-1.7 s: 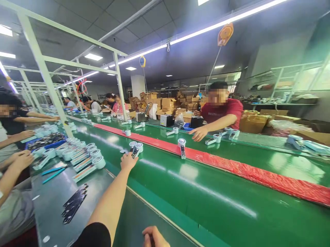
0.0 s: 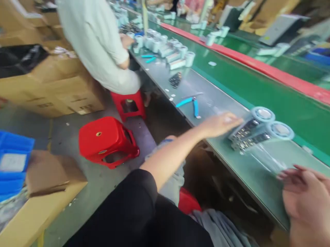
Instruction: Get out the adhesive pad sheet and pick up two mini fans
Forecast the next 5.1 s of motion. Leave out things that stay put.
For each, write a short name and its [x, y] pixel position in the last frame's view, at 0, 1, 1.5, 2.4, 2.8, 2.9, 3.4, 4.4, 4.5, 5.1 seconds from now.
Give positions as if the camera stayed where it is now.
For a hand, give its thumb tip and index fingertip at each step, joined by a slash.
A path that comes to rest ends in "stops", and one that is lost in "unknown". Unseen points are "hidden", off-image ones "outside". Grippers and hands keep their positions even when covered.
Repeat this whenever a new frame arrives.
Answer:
light blue mini fan with exposed circuit board: [251, 123] [251, 123] [251, 123] [250, 135] [240, 156] [244, 153] [257, 143] stops
light blue mini fan with exposed circuit board: [263, 137] [263, 137] [263, 137] [274, 159] [292, 167] [290, 168] [283, 167] [281, 166] stops
left hand: [245, 123]/[237, 121] [234, 105]/[235, 105] [235, 113]/[232, 113] [265, 143]/[251, 146] [264, 170]/[233, 159] [274, 172]/[241, 159] [283, 168]/[257, 147] [278, 169]/[256, 149] [274, 169]/[254, 149] [274, 170]/[255, 149]

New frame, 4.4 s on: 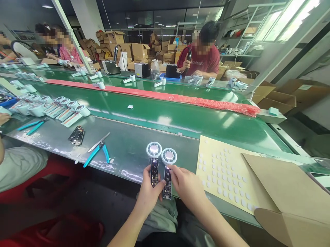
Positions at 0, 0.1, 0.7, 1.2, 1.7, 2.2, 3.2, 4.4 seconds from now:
light blue mini fan with exposed circuit board: [154, 162] [154, 162] [154, 162] [155, 163] [164, 186] [174, 198] [167, 196] [166, 196]
light blue mini fan with exposed circuit board: [168, 172] [168, 172] [169, 171] [169, 171] [180, 199] [196, 221] [191, 208] [191, 207]
left hand: [165, 178]/[155, 168] [165, 179]/[154, 168] [165, 179]/[155, 169] [165, 179]/[156, 168] [175, 207]/[163, 190] [173, 205]/[172, 201] [168, 204]/[165, 197] [167, 204]/[165, 197]
right hand: [174, 171]/[169, 168] [186, 169]/[177, 164] unknown

